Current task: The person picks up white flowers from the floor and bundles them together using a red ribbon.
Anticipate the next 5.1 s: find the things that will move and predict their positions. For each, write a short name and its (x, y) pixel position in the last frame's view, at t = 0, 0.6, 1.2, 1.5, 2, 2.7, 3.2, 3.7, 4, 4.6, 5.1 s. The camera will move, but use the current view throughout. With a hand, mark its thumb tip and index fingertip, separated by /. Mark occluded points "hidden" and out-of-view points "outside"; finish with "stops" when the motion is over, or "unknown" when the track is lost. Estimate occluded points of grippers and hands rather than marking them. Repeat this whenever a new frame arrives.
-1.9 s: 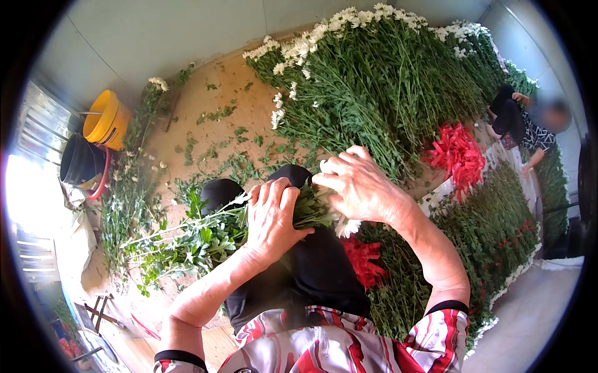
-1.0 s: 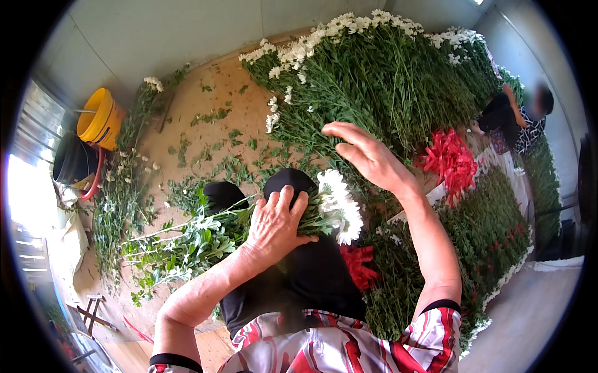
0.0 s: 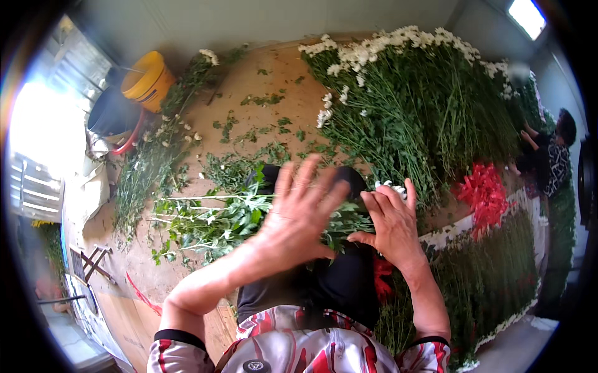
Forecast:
first bunch of white flowers: (290, 222) (303, 200) (251, 202) (207, 191) (194, 180) (194, 171) (240, 169) (258, 166) (315, 210) (304, 241) (298, 241)
red ribbon strip: hidden hidden hidden hidden hidden (377, 275) (398, 259) (402, 163) (264, 196) (332, 214) (291, 202)
left hand: (328, 246)/(341, 182) (282, 229)/(277, 205) (243, 229)/(242, 212) (219, 217)/(214, 222) (215, 198)/(204, 210) (214, 192)/(200, 201) (257, 196)/(250, 198) (274, 216)/(287, 201) (335, 230)/(332, 233) (347, 233)/(342, 208) (327, 237)/(331, 230)
right hand: (350, 238)/(370, 194) (295, 229)/(291, 202) (267, 253)/(265, 207) (349, 144)/(353, 137) (422, 215)/(421, 214) (375, 276)/(375, 277) (408, 252)/(405, 260) (419, 177)/(413, 169) (335, 243)/(334, 243) (357, 164)/(340, 175) (294, 209)/(295, 209)

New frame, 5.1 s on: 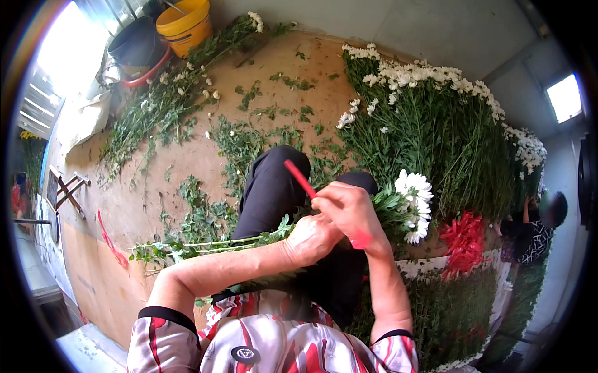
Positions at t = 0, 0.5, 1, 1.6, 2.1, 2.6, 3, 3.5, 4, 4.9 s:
red ribbon strip: (313, 194) (330, 208) (323, 212) (329, 231) (336, 216) (330, 233) (335, 232) (330, 229) (321, 243) (329, 240)
left hand: (333, 238)/(339, 232) (329, 197)/(340, 207) (327, 211)/(330, 222) (324, 226)/(330, 221) (328, 214)/(320, 208) (321, 186)/(314, 209) (330, 234)/(336, 227) (328, 205)/(332, 211) (321, 232)/(324, 224) (325, 225)/(334, 216)
right hand: (317, 202)/(316, 202) (351, 208)/(348, 207) (332, 228)/(340, 220) (340, 228)/(344, 223) (349, 219)/(353, 222) (357, 263)/(364, 263) (343, 229)/(346, 219) (344, 243)/(344, 236) (332, 231)/(335, 226) (332, 235)/(338, 230)

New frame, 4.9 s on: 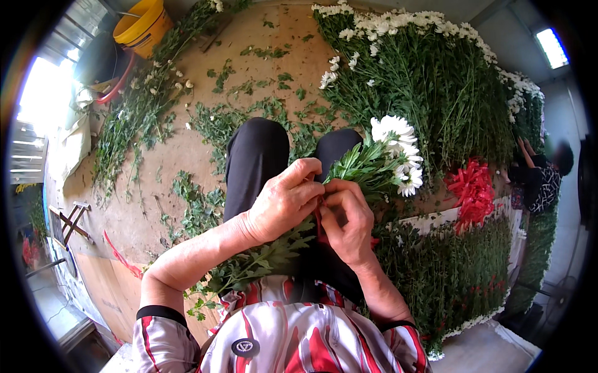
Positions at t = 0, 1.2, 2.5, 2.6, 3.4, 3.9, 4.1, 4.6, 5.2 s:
first bunch of white flowers: (304, 213) (304, 213) (470, 243) (459, 255) (392, 313) (401, 308) (401, 308) hidden hidden
red ribbon strip: (320, 214) (320, 203) (503, 288) (489, 294) (402, 340) (420, 340) (420, 340) hidden hidden
left hand: (314, 198)/(322, 186) (284, 214)/(296, 208) outside outside (398, 312)/(440, 319) (414, 366)/(444, 362) (403, 262)/(445, 263) (326, 107)/(329, 107) (316, 111)/(319, 114)
right hand: (324, 208)/(329, 202) (349, 207)/(351, 204) (456, 232)/(456, 220) (450, 243)/(451, 233) (374, 330)/(379, 334) (396, 285)/(392, 284) (387, 240)/(384, 240) (375, 132)/(377, 127) (352, 129)/(357, 123)

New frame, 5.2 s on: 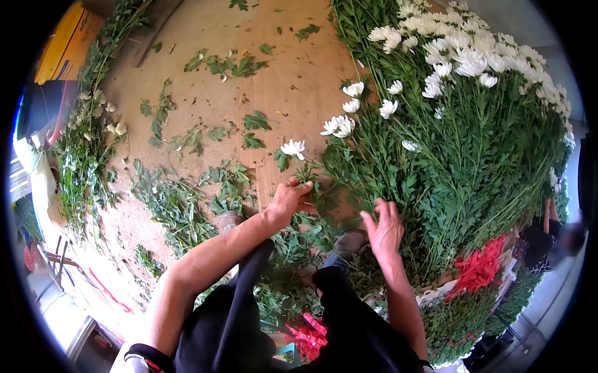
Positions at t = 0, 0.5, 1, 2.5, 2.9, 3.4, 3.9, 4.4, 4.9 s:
second bunch of white flowers: (316, 191) (320, 207) (331, 212) (337, 198) (319, 198) (327, 203) (331, 220) (323, 220) (329, 216)
small-headed white flower stem: (416, 191) (416, 191) (416, 191) (416, 191) (371, 203) stops
left hand: (314, 186)/(318, 186) (307, 193)/(309, 184) (330, 194)/(336, 194) (325, 176)/(319, 175) (311, 174)/(308, 169) (313, 184)/(311, 176) (327, 212)/(333, 192) (318, 200)/(323, 196) (320, 184)/(333, 179)
right hand: (364, 219)/(373, 210) (360, 237)/(362, 230) (387, 212)/(394, 201) (401, 199)/(409, 191) (377, 240)/(379, 231) (366, 248)/(365, 240) (354, 205)/(348, 194) (397, 204)/(394, 205) (356, 239)/(356, 234)

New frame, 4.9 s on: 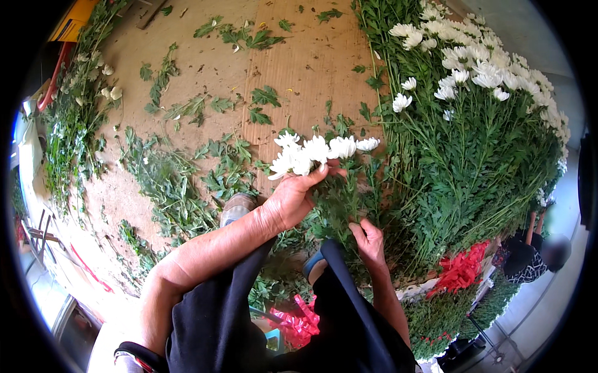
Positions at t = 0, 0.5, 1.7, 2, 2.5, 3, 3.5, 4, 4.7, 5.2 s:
second bunch of white flowers: (327, 200) (336, 196) (303, 204) (291, 198) (302, 196) (269, 196) (289, 194) (310, 214) (293, 209) (298, 205)
white flower stem: hidden hidden (310, 191) (494, 158) hidden hidden hidden hidden hidden hidden
white flower stem: hidden hidden hidden hidden hidden hidden hidden (455, 166) (319, 155) (345, 145)
white flower stem: hidden hidden hidden hidden hidden hidden hidden (428, 156) (428, 156) (406, 154)
left hand: (325, 166)/(337, 163) (333, 173)/(346, 162) (302, 207)/(308, 209) (295, 187)/(302, 189) (304, 195)/(317, 189) (253, 175)/(270, 174) (288, 168)/(300, 183) (311, 202)/(320, 217) (290, 194)/(300, 205) (298, 192)/(310, 202)
right hand: (350, 226)/(350, 221) (350, 228)/(349, 226) (319, 193)/(314, 195) (476, 165)/(470, 157) (321, 216)/(323, 210) (375, 167)/(367, 166) (353, 281)/(353, 270) (439, 181)/(453, 164) (342, 195)/(335, 187) (409, 156)/(415, 151)

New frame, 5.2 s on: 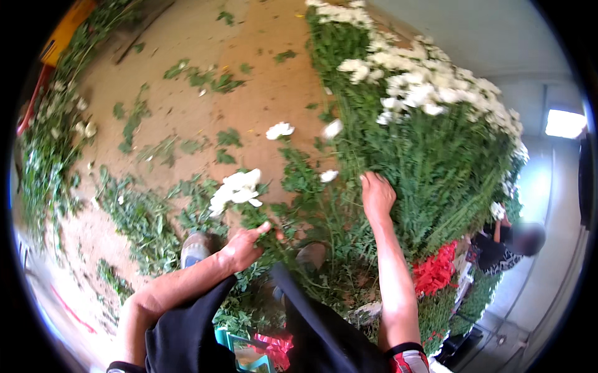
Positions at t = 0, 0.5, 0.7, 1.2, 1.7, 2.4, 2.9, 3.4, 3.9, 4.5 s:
second bunch of white flowers: (269, 235) (273, 228) (271, 223) (272, 224) (265, 224) (271, 214) (279, 215) (253, 224) (238, 230) (255, 233)
white flower stem: (363, 179) (336, 210) (310, 200) (310, 185) (315, 188) (305, 224) hidden hidden hidden hidden
left hand: (268, 223)/(280, 232) (271, 215)/(283, 224) (271, 214)/(282, 224) (267, 216)/(278, 225) (269, 216)/(280, 224) (274, 215)/(283, 208) (274, 202)/(288, 204) (235, 188)/(244, 200) (186, 176)/(194, 184) (234, 192)/(240, 202)
right hand: (367, 180)/(372, 175) (335, 213)/(336, 210) (313, 203)/(318, 199) (389, 166)/(397, 163) (319, 192)/(321, 185) (311, 229)/(312, 222) (299, 239)/(299, 227) (338, 263)/(340, 271) (396, 260)/(398, 262) (375, 239)/(378, 233)

